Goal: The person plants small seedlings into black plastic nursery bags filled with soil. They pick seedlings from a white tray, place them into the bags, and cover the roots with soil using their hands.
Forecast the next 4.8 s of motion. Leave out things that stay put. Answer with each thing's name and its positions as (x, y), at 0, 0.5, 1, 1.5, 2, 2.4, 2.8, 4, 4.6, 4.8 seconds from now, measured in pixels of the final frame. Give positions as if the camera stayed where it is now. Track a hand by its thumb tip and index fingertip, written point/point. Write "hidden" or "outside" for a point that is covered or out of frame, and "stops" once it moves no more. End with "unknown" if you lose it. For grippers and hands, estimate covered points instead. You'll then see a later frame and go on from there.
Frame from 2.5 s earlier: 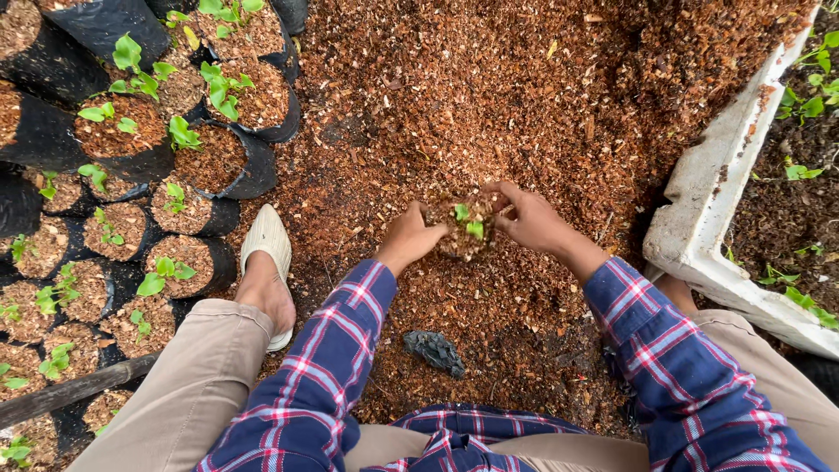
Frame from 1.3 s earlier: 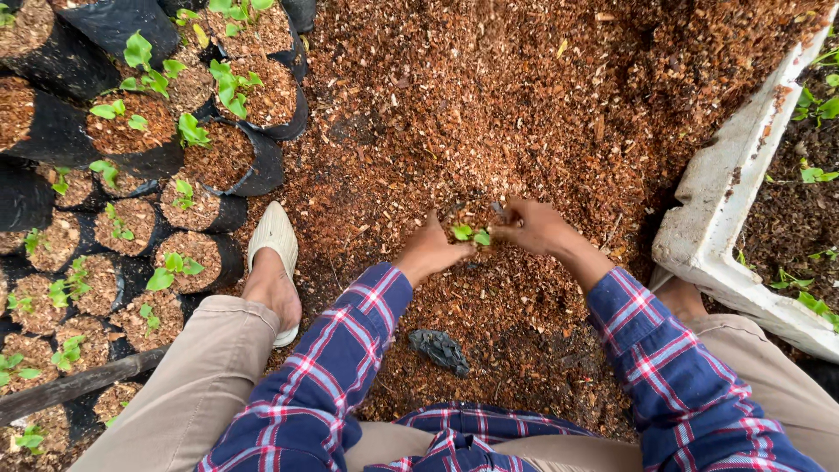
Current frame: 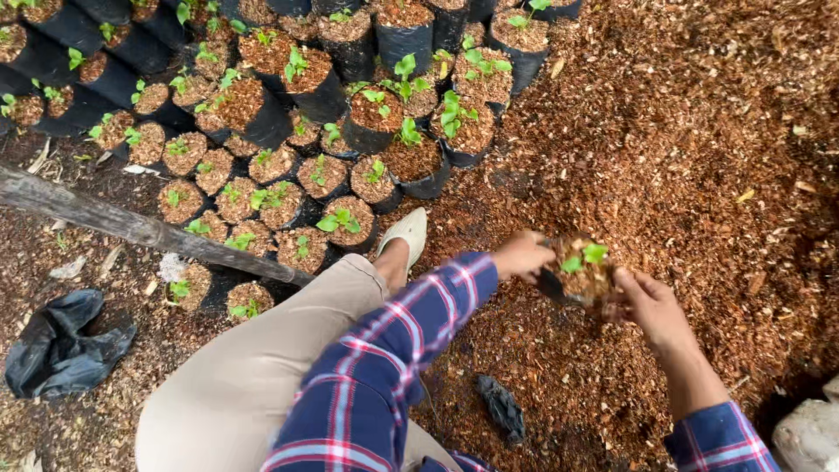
filled black nursery bag with seedlings: (578, 273) (300, 94) (296, 123) (321, 137) stops
left hand: (551, 261)/(550, 251) (279, 109)/(281, 109) (280, 139)/(263, 147) unknown
right hand: (623, 272)/(609, 289) (635, 273)/(624, 269) (613, 272)/(607, 272) (583, 335)/(583, 341) outside outside outside outside outside outside

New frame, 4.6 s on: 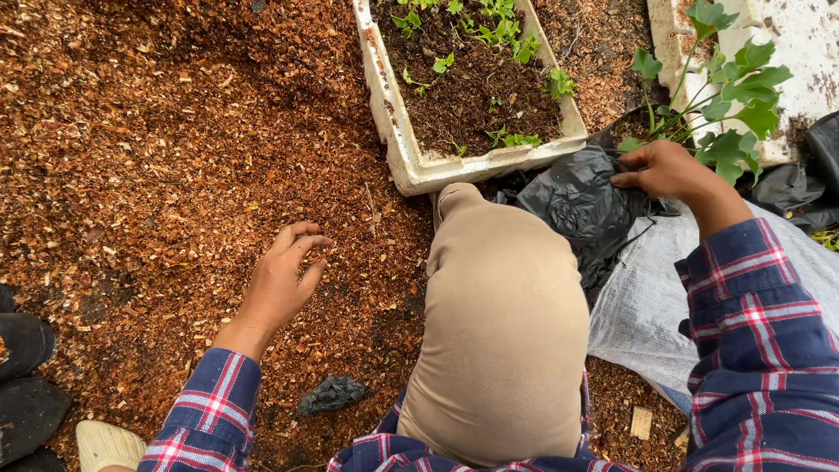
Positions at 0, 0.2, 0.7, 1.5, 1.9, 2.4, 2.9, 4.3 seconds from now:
black plastic nursery bag: (579, 191) (574, 208) (558, 198) (288, 231) (262, 219) (283, 276) (256, 260) (244, 232)
left hand: (321, 265)/(330, 246) (330, 264)/(340, 245) (334, 250)/(341, 230) (255, 233)/(233, 198) (276, 241)/(260, 229) (284, 244)/(272, 238) (253, 240)/(255, 238) (249, 253)/(215, 254)
right hand: (615, 183)/(610, 175) (603, 201)/(601, 191) (573, 180)/(563, 171) (275, 183)/(292, 183) (243, 205)/(270, 218) (274, 232)/(294, 237) (258, 243)/(263, 245) (266, 221)/(276, 217)

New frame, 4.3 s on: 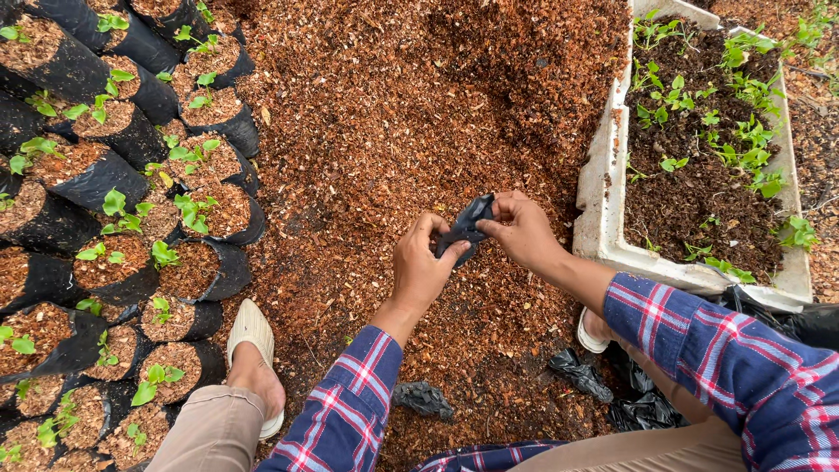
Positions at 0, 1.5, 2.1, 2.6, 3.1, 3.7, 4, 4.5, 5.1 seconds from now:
black plastic nursery bag: (465, 228) (437, 237) (440, 272) (438, 280) (431, 275) (430, 285) (418, 281) stops
left hand: (468, 246)/(445, 234) (407, 261)/(421, 213) (420, 292)/(425, 253) (424, 298)/(413, 266) (415, 298)/(417, 258) (414, 304)/(412, 266) (402, 293)/(403, 251) (403, 307)/(404, 303) (400, 291)/(391, 271)
right hand: (479, 227)/(487, 228) (484, 100)/(477, 83) (448, 233)/(451, 217) (433, 284)/(414, 260) (500, 272)/(482, 257) (451, 274)/(427, 268) (445, 294)/(434, 287) (430, 313)/(420, 306) (424, 296)/(428, 297)

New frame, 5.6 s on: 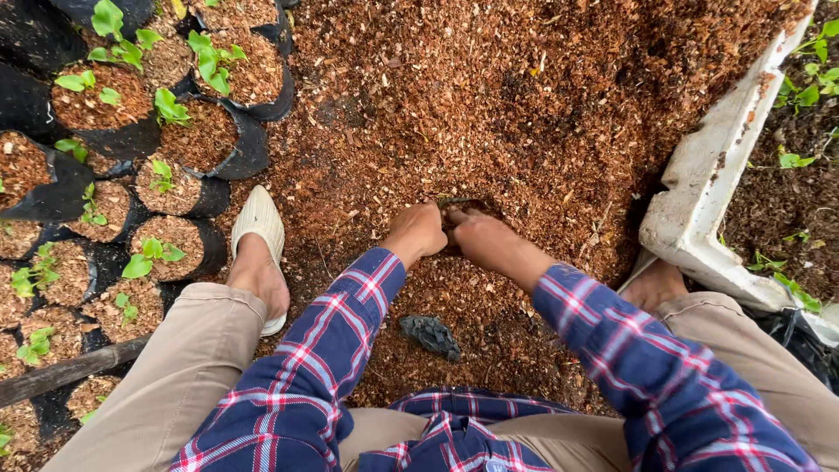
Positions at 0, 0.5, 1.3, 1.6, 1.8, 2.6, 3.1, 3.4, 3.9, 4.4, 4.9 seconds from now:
black plastic nursery bag: (465, 223) (460, 224) (472, 233) (466, 232) (460, 223) (458, 210) (491, 212) (502, 201) (474, 233) stops
small green seedling: hidden hidden hidden hidden hidden (814, 149) (751, 143) (779, 118) (481, 147) (431, 137) (464, 210)
left hand: (437, 242)/(427, 216) (452, 256)/(443, 251) (436, 246)/(450, 229) (441, 236)/(466, 223) (453, 245)/(441, 202) (490, 207)/(475, 167) (544, 195)/(537, 160) (549, 193)/(546, 159) (499, 158)/(494, 123) (449, 151)/(443, 122) (475, 226)/(478, 199)
right hand: (464, 245)/(457, 244) (477, 248)/(474, 250) (486, 238)/(473, 211) (472, 253)/(462, 247) (474, 234)/(461, 227) (635, 142)/(625, 128) (775, 165)/(759, 158) (775, 147)/(770, 140) (492, 186)/(491, 178) (477, 138)/(458, 92) (526, 190)/(528, 156)

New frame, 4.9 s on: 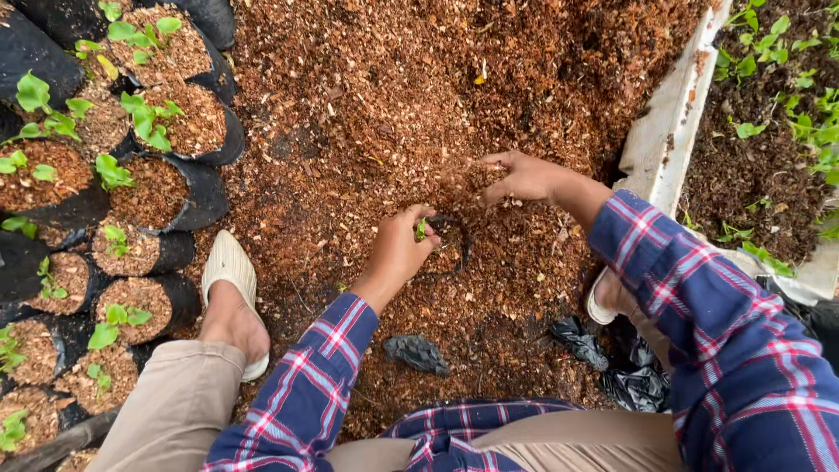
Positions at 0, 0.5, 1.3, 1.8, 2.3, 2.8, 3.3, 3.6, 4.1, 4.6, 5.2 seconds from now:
small green seedling: (421, 229) (429, 227) (441, 224) (438, 251) (445, 255) stops
green seedling with broad leaves: (749, 130) (749, 130) (749, 130) (749, 130) (749, 130) (730, 128) (700, 135) (797, 77) (543, 147) (495, 200) (450, 232)
left hand: (434, 244)/(433, 216) (426, 244)/(436, 223) (436, 242)/(452, 214) (418, 265)/(450, 207) (417, 262)/(446, 208) (426, 263)/(458, 203) (439, 276)/(460, 212) (450, 282)/(457, 213) (438, 270)/(438, 202) (433, 264)/(439, 240) (432, 270)/(431, 255)
right hand: (481, 199)/(482, 164) (467, 229)/(455, 204) (503, 255)/(480, 233) (457, 268)/(442, 247) (610, 101)/(607, 98) (729, 134)/(743, 125) (713, 138)/(713, 130) (780, 87)/(797, 92) (540, 163)/(538, 159) (492, 208)/(490, 198) (458, 241)/(455, 236)

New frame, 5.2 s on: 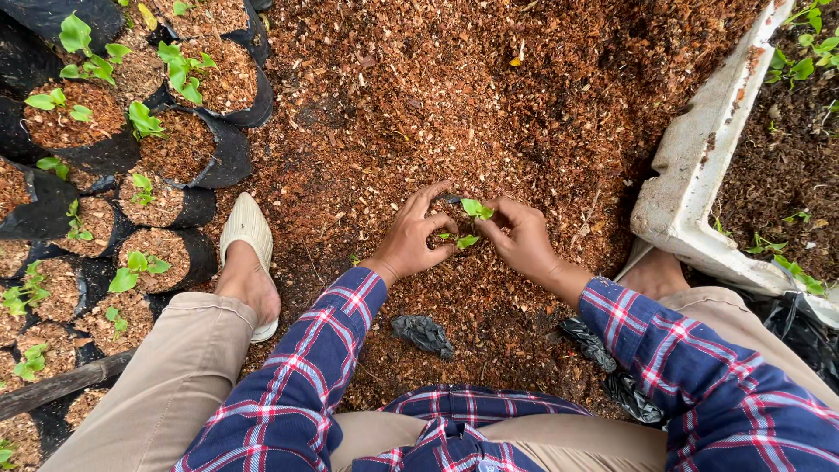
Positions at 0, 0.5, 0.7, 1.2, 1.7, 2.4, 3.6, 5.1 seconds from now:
small green seedling: (463, 241) (463, 241) (463, 241) (463, 241) (463, 241) (463, 241) (463, 241) (465, 220)
green seedling with broad leaves: (475, 208) (454, 215) (451, 217) (450, 222) (450, 220) (449, 222) (459, 233) (449, 215)
left hand: (452, 245)/(453, 230) (458, 247)/(448, 214) (456, 247)/(447, 215) (457, 241)/(448, 212) (451, 217)/(448, 220) (446, 240)/(440, 205) (439, 243)/(437, 227) (438, 234)/(435, 213)
right hand: (482, 218)/(479, 213) (467, 226)/(467, 219) (463, 229)/(467, 229) (459, 225)/(459, 225) (515, 235)/(503, 215) (501, 209)/(495, 195) (474, 213)/(456, 214) (470, 239)/(472, 229)

